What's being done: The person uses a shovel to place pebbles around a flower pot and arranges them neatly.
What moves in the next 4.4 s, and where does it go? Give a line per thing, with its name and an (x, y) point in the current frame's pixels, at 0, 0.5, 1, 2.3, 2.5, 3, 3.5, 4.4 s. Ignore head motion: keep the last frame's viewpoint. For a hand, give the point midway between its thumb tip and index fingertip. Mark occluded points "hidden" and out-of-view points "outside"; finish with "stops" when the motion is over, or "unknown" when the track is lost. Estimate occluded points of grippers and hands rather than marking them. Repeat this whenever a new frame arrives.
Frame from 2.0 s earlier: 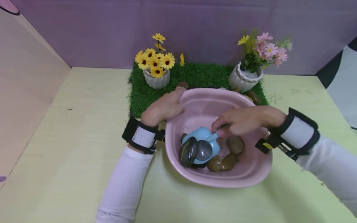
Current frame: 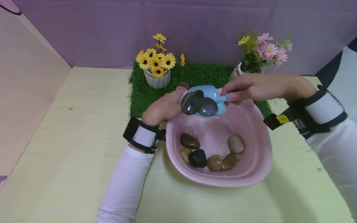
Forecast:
light blue shovel: (211, 98) (210, 94) (211, 79) (195, 74) (195, 74) (196, 77) (193, 80) (191, 83)
long dark striped pebble: (192, 102) (192, 96) (192, 79) (177, 74) (177, 74) (180, 76) (176, 80) (169, 89)
gray oval pebble: (208, 107) (207, 101) (206, 86) (190, 80) (189, 79) (190, 81) (186, 85) (184, 87)
left hand: (193, 98) (189, 100) (187, 97) (188, 99) (188, 98) (187, 102) stops
right hand: (224, 100) (227, 101) (229, 89) (209, 81) (210, 80) (210, 82) (204, 83) (204, 84)

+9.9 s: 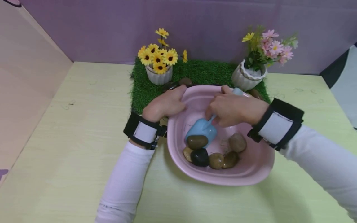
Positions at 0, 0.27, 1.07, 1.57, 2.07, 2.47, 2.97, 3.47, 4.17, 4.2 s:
light blue shovel: (204, 129) (208, 131) (213, 131) (204, 134) (203, 134) (202, 135) (204, 137) stops
oblong dark brown pebble: (197, 141) (201, 141) (204, 140) (200, 141) (201, 142) (200, 143) (202, 146) stops
flat tan pebble: (187, 153) (187, 153) (187, 153) (188, 152) (189, 153) (190, 154) (190, 157) (192, 158) stops
black angular pebble: (200, 157) (200, 157) (200, 157) (200, 157) (205, 160) (207, 161) hidden hidden hidden hidden
right hand: (210, 122) (214, 124) (217, 125) (208, 130) (209, 131) (209, 133) (212, 136) (213, 136) (216, 136) (216, 135)

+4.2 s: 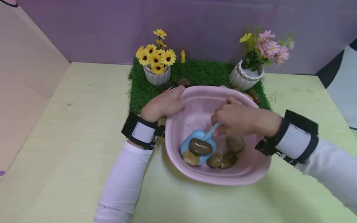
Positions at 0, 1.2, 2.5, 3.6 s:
light blue shovel: (203, 139) (205, 142) (212, 106) hidden
oblong dark brown pebble: (201, 147) (204, 148) (210, 108) hidden
flat tan pebble: (191, 158) (192, 159) (195, 115) hidden
right hand: (214, 135) (217, 137) (228, 101) unknown

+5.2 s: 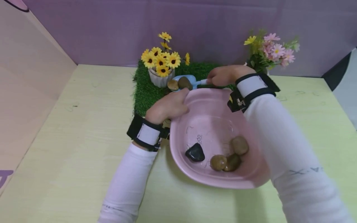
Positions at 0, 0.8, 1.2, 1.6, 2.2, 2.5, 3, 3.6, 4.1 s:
light blue shovel: (190, 82) (180, 86) (178, 87) (177, 88) (173, 88) (173, 87) (172, 86) (191, 75) (218, 60)
oblong dark brown pebble: (185, 84) (175, 88) (170, 89) (167, 91) (161, 93) stops
flat tan pebble: (173, 85) (164, 91) (160, 92) (158, 95) (151, 97) stops
right hand: (206, 81) (197, 87) (193, 87) (190, 88) (186, 86) (187, 86) (188, 84) (210, 60) (246, 45)

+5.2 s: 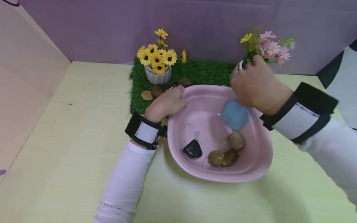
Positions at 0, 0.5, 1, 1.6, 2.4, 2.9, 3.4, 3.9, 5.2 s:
light blue shovel: (236, 114) (242, 128) (232, 131) (225, 133) (212, 141) (212, 142) (211, 142) (212, 140) (203, 141)
pale pinkish beige pebble: (236, 141) (231, 141) (217, 146) (215, 147) (209, 149) (209, 149) (208, 149) (208, 146) (200, 146)
round golden brown pebble: (216, 158) (216, 158) (216, 158) (213, 160) (206, 161) (206, 161) (202, 162) (201, 162) (191, 159)
right hand: (242, 87) (254, 107) (239, 112) (232, 113) (220, 125) (219, 130) (218, 130) (220, 127) (212, 127)

